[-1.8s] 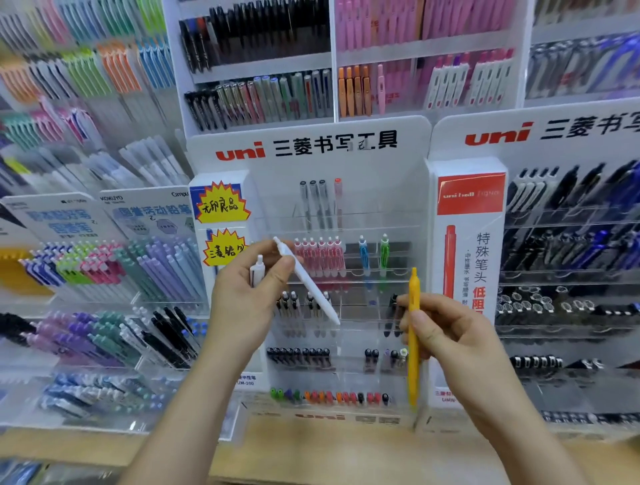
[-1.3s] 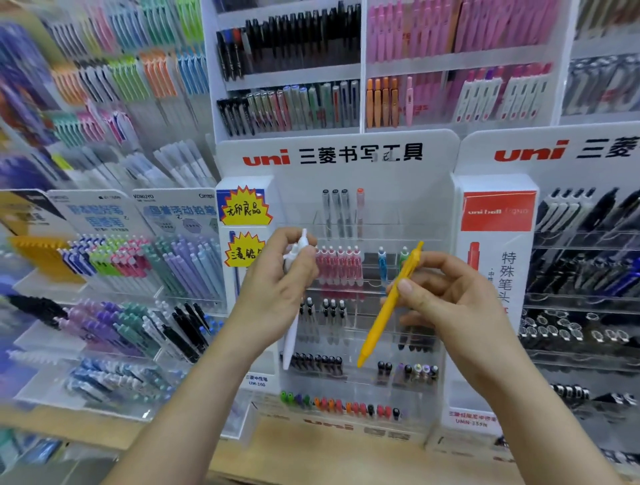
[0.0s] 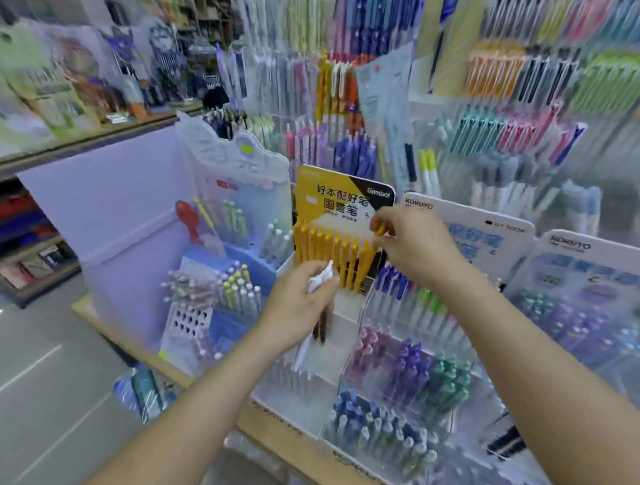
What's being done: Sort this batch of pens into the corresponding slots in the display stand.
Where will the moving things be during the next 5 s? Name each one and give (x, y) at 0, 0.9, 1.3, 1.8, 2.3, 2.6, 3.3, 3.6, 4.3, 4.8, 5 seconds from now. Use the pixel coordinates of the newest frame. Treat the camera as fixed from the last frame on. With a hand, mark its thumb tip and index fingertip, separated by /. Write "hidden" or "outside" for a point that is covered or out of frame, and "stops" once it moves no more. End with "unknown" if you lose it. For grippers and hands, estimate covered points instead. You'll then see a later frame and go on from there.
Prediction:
white pen: (312, 315) (307, 236) (309, 261) (313, 256) (330, 356) (330, 377) (314, 377) hidden hidden hidden hidden
white pen: (314, 285) (295, 237) (300, 240) (291, 241) (281, 330) (270, 345) (291, 348) (301, 355) (292, 344) (313, 357) (321, 342)
left hand: (338, 273)/(335, 282) (316, 237)/(320, 237) (324, 245)/(328, 237) (320, 249)/(325, 242) (295, 338)/(299, 341) (299, 367)/(313, 369) (304, 352)/(316, 355) (318, 366)/(322, 369) (323, 320)/(325, 331) (312, 341)/(321, 331) (326, 350)/(326, 344)
right hand: (375, 234)/(369, 228) (374, 244)/(371, 239) (382, 249)/(378, 226) (303, 272)/(322, 240) (337, 346)/(335, 362) (333, 374)/(331, 381) (320, 377)/(321, 386) (323, 386)/(323, 387) (285, 378)/(289, 367) (315, 402)/(310, 388) (355, 443)/(348, 423)

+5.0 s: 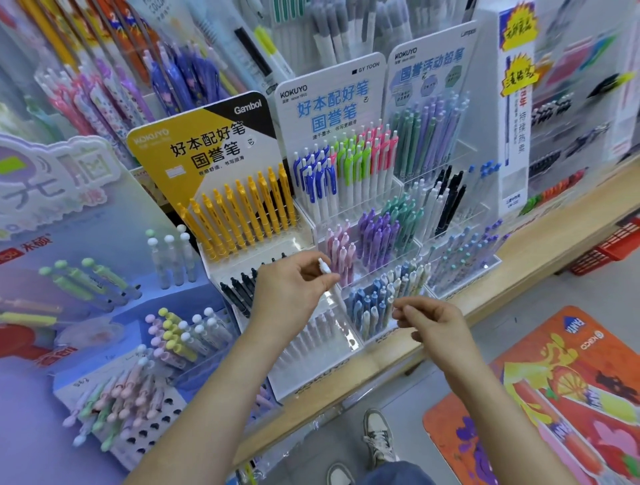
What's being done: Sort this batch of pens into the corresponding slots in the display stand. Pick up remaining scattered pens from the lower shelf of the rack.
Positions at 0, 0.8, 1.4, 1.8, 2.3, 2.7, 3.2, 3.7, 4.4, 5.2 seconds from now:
white pen: (329, 276) (340, 304) hidden hidden hidden hidden hidden hidden hidden hidden
bunch of assorted pens: hidden hidden hidden hidden hidden hidden hidden (491, 245) (485, 244) (505, 256)
left hand: (338, 277)/(337, 271) (347, 303)/(344, 291) (347, 302)/(342, 300) (390, 292)/(392, 288) (639, 347)/outside (593, 328)/(587, 318) (503, 291)/(489, 287) (461, 263)/(445, 257) (461, 269)/(448, 256) (453, 261)/(445, 250)
right hand: (405, 308)/(392, 303) (394, 331)/(381, 331) (395, 337)/(381, 336) (498, 339)/(488, 330) outside outside (539, 286)/(541, 266) (487, 245)/(496, 231) (489, 250)/(486, 242) (500, 247)/(498, 248)

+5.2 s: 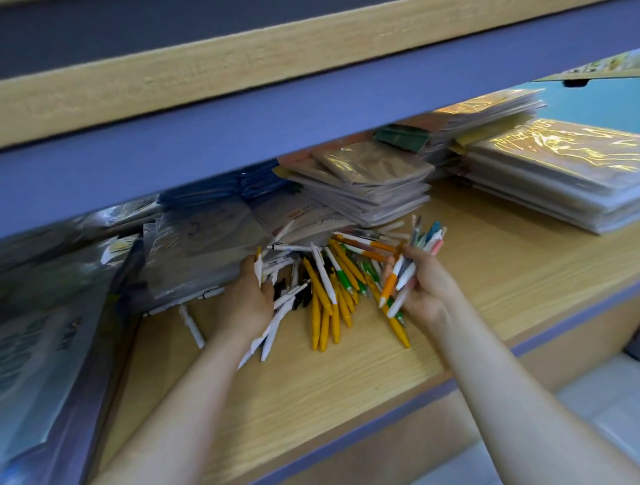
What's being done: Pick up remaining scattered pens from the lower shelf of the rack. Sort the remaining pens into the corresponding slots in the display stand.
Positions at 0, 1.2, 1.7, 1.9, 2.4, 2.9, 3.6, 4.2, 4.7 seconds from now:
bunch of white and yellow pens: (259, 285) (340, 261) (608, 224) hidden hidden hidden hidden hidden hidden
bunch of assorted pens: (410, 270) (434, 310) hidden hidden hidden hidden hidden hidden hidden
blue and white pen: hidden (391, 273) outside hidden hidden hidden hidden hidden hidden
orange and white pen: (391, 282) (450, 348) hidden hidden hidden hidden hidden hidden hidden
left hand: (268, 274)/(255, 249) (379, 248)/(374, 251) outside unknown
right hand: (394, 247)/(390, 250) (413, 291)/(392, 297) unknown

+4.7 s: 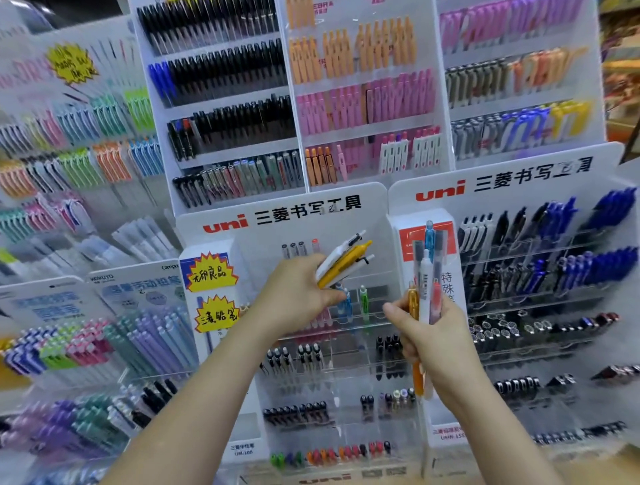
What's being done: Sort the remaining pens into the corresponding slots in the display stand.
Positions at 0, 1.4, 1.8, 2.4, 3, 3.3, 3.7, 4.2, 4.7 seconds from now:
bunch of white and yellow pens: (335, 268) (328, 248) (298, 229) (321, 228) (348, 262) (359, 270) (344, 255) (330, 270) (263, 275)
bunch of assorted pens: (427, 295) (400, 344) (414, 324) (413, 290) (404, 289) (411, 297) (403, 320) (384, 328) (358, 321)
blue and white pen: (429, 260) (371, 298) (358, 284) (345, 270) (352, 299) hidden hidden hidden hidden
orange and white pen: (415, 342) (403, 388) (408, 364) (408, 323) (393, 322) (399, 328) (392, 347) (375, 354) (330, 329)
left hand: (348, 293)/(326, 287) (371, 267)/(355, 259) (337, 243)/(327, 236) (354, 252)/(340, 240) (365, 281)/(348, 280) (367, 290)/(349, 285) (379, 270)/(361, 267) (370, 295)/(349, 286) (308, 282)/(288, 277)
right hand: (385, 306)/(399, 312) (372, 360)/(349, 345) (383, 315)/(383, 323) (384, 284)/(379, 276) (377, 284)/(372, 281) (383, 297)/(372, 288) (369, 316)/(369, 309) (349, 330)/(344, 331) (327, 311)/(322, 341)

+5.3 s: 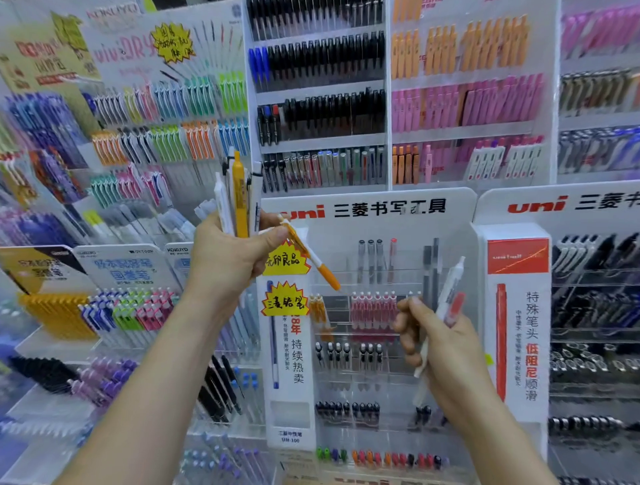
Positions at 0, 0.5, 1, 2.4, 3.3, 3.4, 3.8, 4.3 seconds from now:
bunch of white and yellow pens: (239, 210) (302, 264) (315, 273) (405, 355) (392, 366) (393, 371) (400, 386) (386, 430)
bunch of assorted pens: (437, 310) (401, 313) (365, 275) (458, 321) (436, 324) (438, 326) (444, 333) (410, 360)
orange and white pen: (311, 256) (320, 300) (322, 308) (328, 315) stops
white pen: hidden hidden hidden hidden (386, 332) (386, 333) (374, 348) (349, 414)
left hand: (289, 230)/(278, 224) (322, 295)/(318, 268) (331, 286)/(322, 274) (336, 298)/(338, 295) (382, 341)/(396, 343) (379, 336)/(389, 340) (393, 352)/(376, 343) (351, 368)/(358, 328)
right hand: (407, 301)/(395, 313) (370, 307)/(361, 321) (319, 265)/(328, 262) (420, 307)/(421, 321) (407, 301)/(393, 312) (398, 302)/(391, 313) (383, 327)/(379, 323) (344, 376)/(342, 351)

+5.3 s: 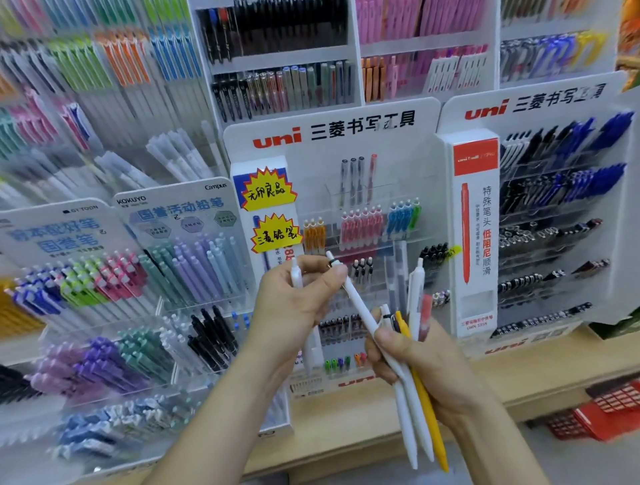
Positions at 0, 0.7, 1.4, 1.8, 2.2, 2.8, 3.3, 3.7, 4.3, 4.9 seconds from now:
bunch of white and yellow pens: (412, 388) (321, 380) (410, 378) (463, 343) (442, 334) (439, 329) (442, 331) (435, 334) (434, 346) (426, 350)
bunch of assorted pens: (413, 318) (318, 314) (443, 320) (486, 290) (457, 278) (450, 277) (436, 279) (429, 281) (420, 292) (411, 299)
white pen: (303, 315) (143, 321) (300, 225) (359, 234) (357, 231) (369, 254) (382, 275) (380, 273) (374, 273) (324, 267)
white pen with black clip: (364, 312) (210, 305) (342, 240) (380, 256) (378, 256) (377, 269) hidden hidden hidden (389, 262)
white pen with black clip: (408, 385) (319, 377) (408, 376) (462, 342) (440, 328) (437, 325) (436, 327) (431, 332) (429, 348) (386, 310)
left hand: (342, 267)/(336, 268) (181, 265)/(183, 268) (346, 225)/(342, 216) (385, 232)/(387, 230) (377, 230)/(379, 230) (379, 254)/(375, 258) (363, 217)/(380, 229) (361, 220)/(385, 222) (418, 279)/(411, 282) (361, 278)/(362, 264)
right hand: (371, 338)/(368, 335) (272, 332)/(289, 339) (403, 319)/(419, 327) (438, 296)/(455, 298) (413, 293)/(428, 291) (406, 290)/(422, 287) (403, 290)/(401, 289) (393, 303)/(397, 296) (386, 309)/(372, 300) (378, 305)/(388, 318)

